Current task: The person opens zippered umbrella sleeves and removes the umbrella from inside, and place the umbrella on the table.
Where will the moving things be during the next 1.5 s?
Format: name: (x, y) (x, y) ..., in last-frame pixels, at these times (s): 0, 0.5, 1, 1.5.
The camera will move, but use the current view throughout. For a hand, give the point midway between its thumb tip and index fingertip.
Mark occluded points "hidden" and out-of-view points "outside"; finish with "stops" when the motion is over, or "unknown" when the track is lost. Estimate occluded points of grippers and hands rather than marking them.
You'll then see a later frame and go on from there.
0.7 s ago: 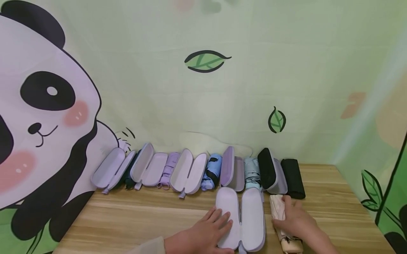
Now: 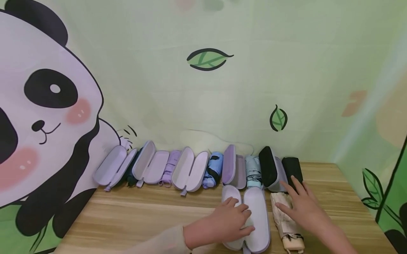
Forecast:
open pale lavender zippered umbrella case: (247, 218) (251, 217) (258, 216) hidden
left hand: (246, 215) (272, 212) (278, 215) unknown
right hand: (270, 188) (286, 184) unknown

